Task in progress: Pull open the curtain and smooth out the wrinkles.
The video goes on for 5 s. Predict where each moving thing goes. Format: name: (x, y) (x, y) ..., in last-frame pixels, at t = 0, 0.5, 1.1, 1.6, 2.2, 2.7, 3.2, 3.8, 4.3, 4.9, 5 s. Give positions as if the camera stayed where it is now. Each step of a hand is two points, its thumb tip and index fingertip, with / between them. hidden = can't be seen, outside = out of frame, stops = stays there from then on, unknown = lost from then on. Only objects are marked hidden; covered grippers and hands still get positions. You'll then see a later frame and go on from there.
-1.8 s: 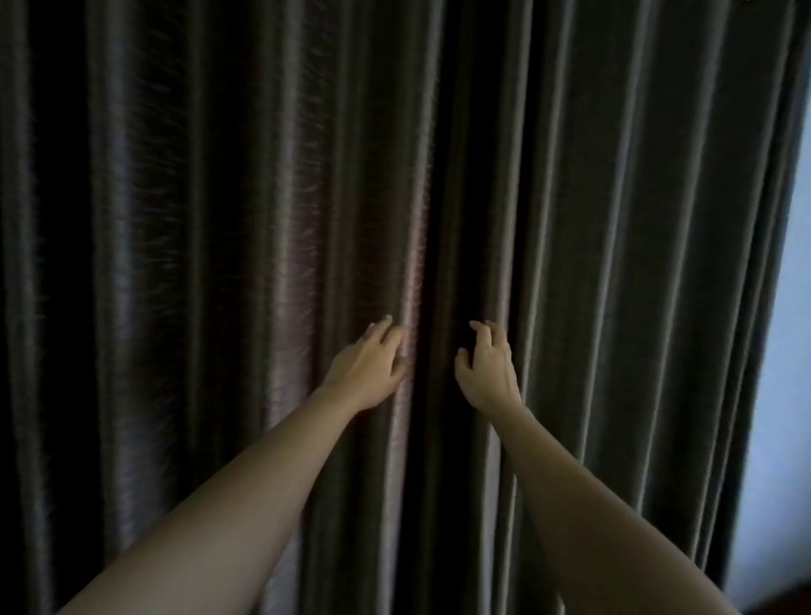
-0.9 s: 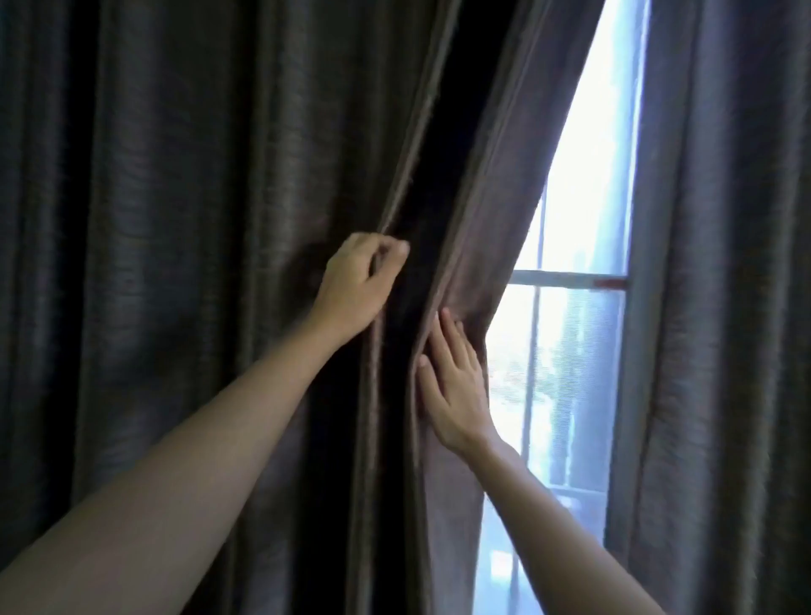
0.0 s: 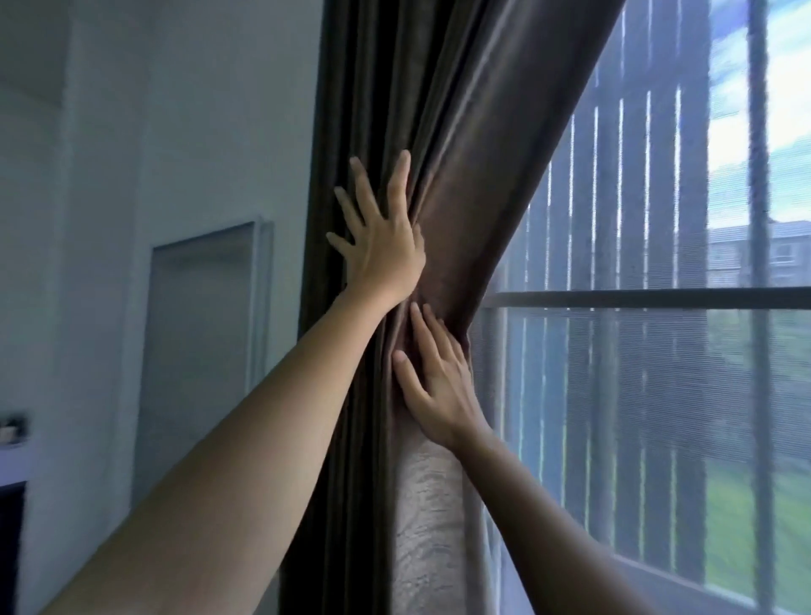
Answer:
dark brown curtain panel: (399, 285) (359, 293) (370, 312) (412, 303) hidden hidden hidden hidden hidden hidden hidden
left hand: (412, 226)/(399, 154) (330, 244)/(304, 197) (342, 263)/(327, 197) (627, 272)/(625, 181) unknown
right hand: (400, 352)/(414, 302) (316, 358)/(335, 313) (355, 410)/(367, 347) outside unknown

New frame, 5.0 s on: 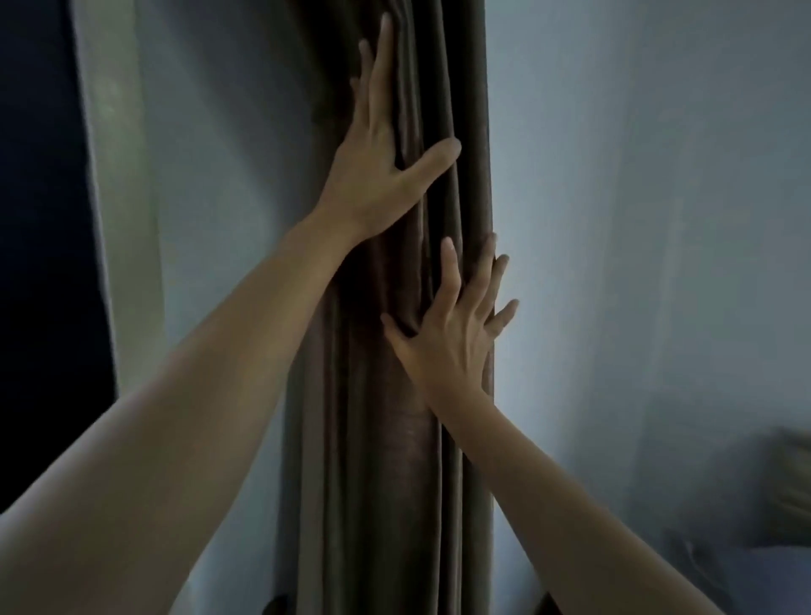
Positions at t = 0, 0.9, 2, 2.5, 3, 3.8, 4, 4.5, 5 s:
dark brown curtain panel: (399, 292) (146, 529) hidden outside outside outside outside outside outside
left hand: (459, 140)/(379, 40) (95, 213)/outside unknown
right hand: (384, 313)/(447, 241) (238, 424)/(270, 300) unknown

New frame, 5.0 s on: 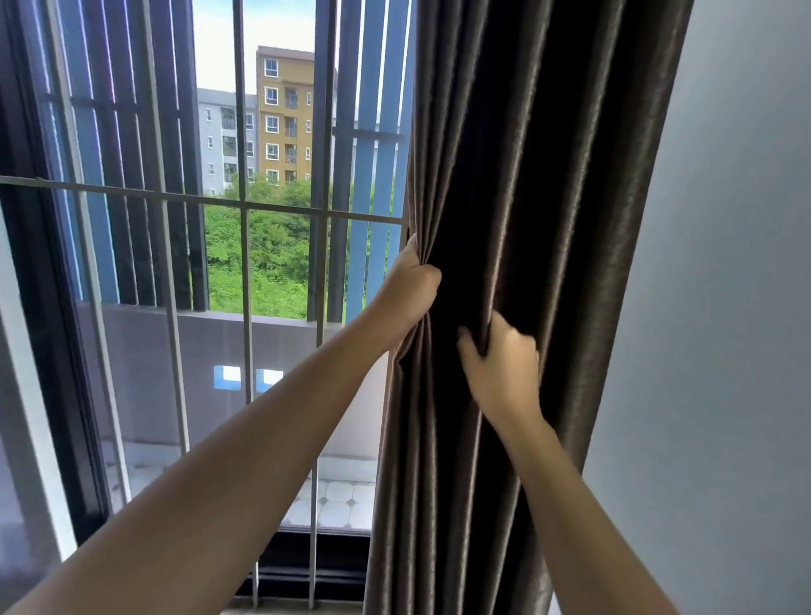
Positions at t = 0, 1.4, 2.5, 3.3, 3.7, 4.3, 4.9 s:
dark brown curtain panel: (520, 311) (522, 319) (514, 331) (470, 338) (478, 325) (488, 287) (481, 296)
left hand: (426, 289)/(453, 248) (443, 297)/(461, 242) (462, 301)/(457, 238) (472, 301)/(473, 240) (476, 292)/(492, 254) (462, 296)/(485, 276) (456, 296)/(439, 309)
right hand: (469, 327)/(474, 314) (493, 348)/(499, 298) (549, 346)/(608, 306) (472, 408)/(449, 357) (494, 366)/(471, 339) (544, 276)/(473, 282) (534, 274)/(476, 274)

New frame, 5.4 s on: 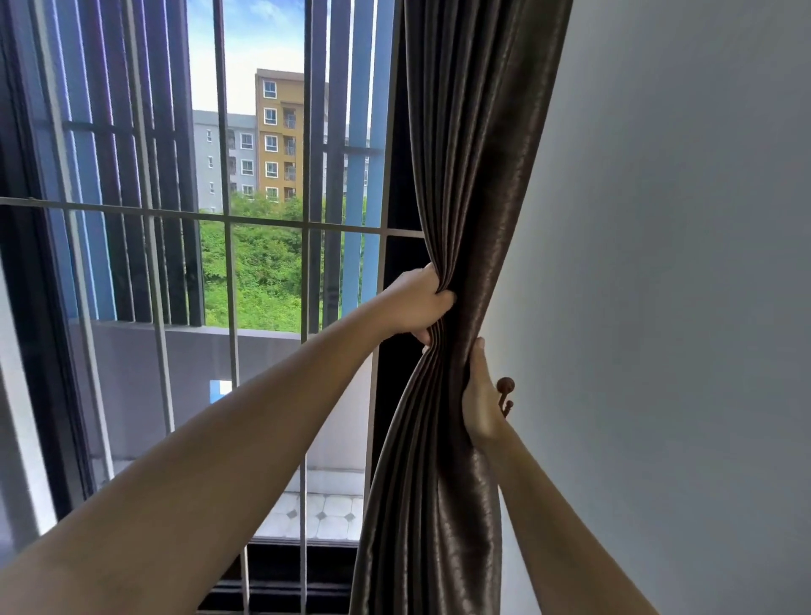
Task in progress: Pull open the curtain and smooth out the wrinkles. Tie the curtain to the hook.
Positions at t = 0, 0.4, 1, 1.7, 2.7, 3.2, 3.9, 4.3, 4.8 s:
dark brown curtain panel: (456, 323) (465, 337) (597, 348) (623, 351) (457, 354) (457, 343) (460, 339) (454, 351) (453, 356)
brown fabric tieback strap: (503, 446) (503, 446) (503, 446) (499, 496) (394, 496) (454, 514) (500, 487) (492, 441) (486, 419)
left hand: (446, 295)/(452, 287) (470, 300)/(480, 287) (450, 414)/(462, 411) (491, 450)/(496, 462) (429, 441)/(426, 451) (480, 428)/(472, 455) (477, 430)/(432, 393) (468, 409)/(430, 383) (475, 405)/(435, 386)
right hand: (473, 338)/(438, 328) (395, 381)/(442, 329) (563, 394)/(573, 366) (587, 383)/(602, 367) (425, 371)/(450, 337) (428, 336)/(446, 332) (432, 336)/(443, 333) (453, 386)/(443, 359) (498, 406)/(493, 398)

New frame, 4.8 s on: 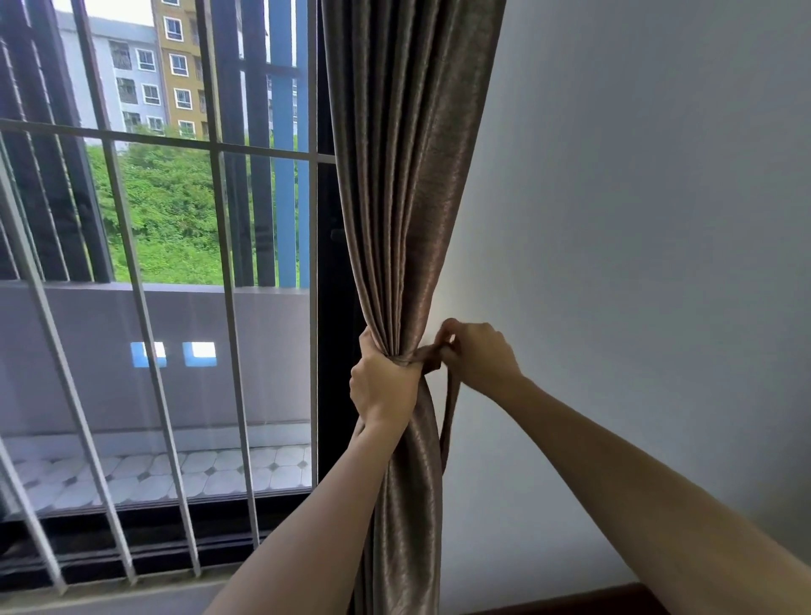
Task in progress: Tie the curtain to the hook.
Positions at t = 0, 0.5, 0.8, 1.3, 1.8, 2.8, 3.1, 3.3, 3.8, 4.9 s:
dark brown curtain panel: (397, 298) (402, 307) (405, 309) (409, 307) (406, 308) (405, 308) (402, 308) (402, 307) (406, 308) (381, 291)
brown fabric tieback strap: (431, 358) (409, 382) (405, 383) (406, 380) (405, 379) (401, 378) (398, 376) (398, 376) (400, 372) (364, 353)
left hand: (420, 346)/(378, 329) (402, 381)/(401, 345) (385, 368)/(396, 333) (400, 354)/(407, 348) (387, 367)/(358, 358) (355, 355)/(351, 348) (359, 331)/(350, 324) (370, 334)/(369, 332) (371, 337)/(377, 335) (339, 318)/(334, 318)
right hand: (443, 346)/(438, 339) (419, 350)/(410, 334) (385, 392)/(391, 317) (375, 389)/(387, 336) (373, 395)/(389, 338) (382, 395)/(386, 348) (375, 392)/(384, 344) (375, 384)/(389, 335) (381, 384)/(399, 342) (351, 333)/(403, 303)

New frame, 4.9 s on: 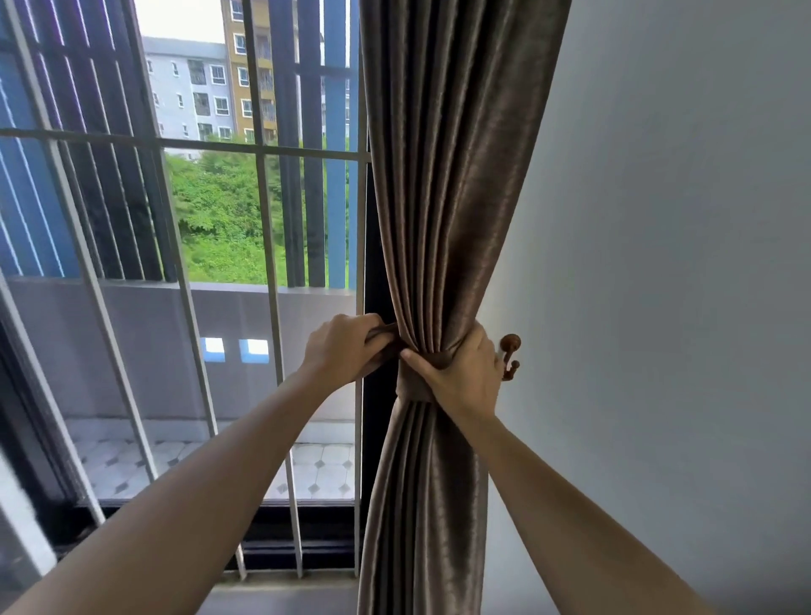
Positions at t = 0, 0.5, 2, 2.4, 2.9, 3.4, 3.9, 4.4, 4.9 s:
dark brown curtain panel: (435, 304) (438, 330) (428, 315) (438, 318) (436, 321) (440, 324) (441, 328) (446, 328) (453, 334)
brown fabric tieback strap: (416, 378) (435, 399) (475, 380) (481, 381) (479, 381) (481, 382) (477, 382) (475, 377) (453, 390)
left hand: (388, 333)/(382, 333) (352, 375)/(335, 381) (453, 367)/(447, 375) (463, 401)/(473, 378) (461, 403)/(471, 374) (467, 400)/(476, 371) (464, 403)/(472, 375) (460, 410)/(472, 384) (431, 456)/(421, 431)
right hand: (400, 352)/(460, 318) (440, 437)/(461, 366) (518, 383)/(517, 381) (525, 371)/(519, 362) (517, 365)/(501, 369) (513, 367)/(516, 354) (504, 382)/(508, 372) (541, 337)/(547, 337) (456, 470)/(462, 470)

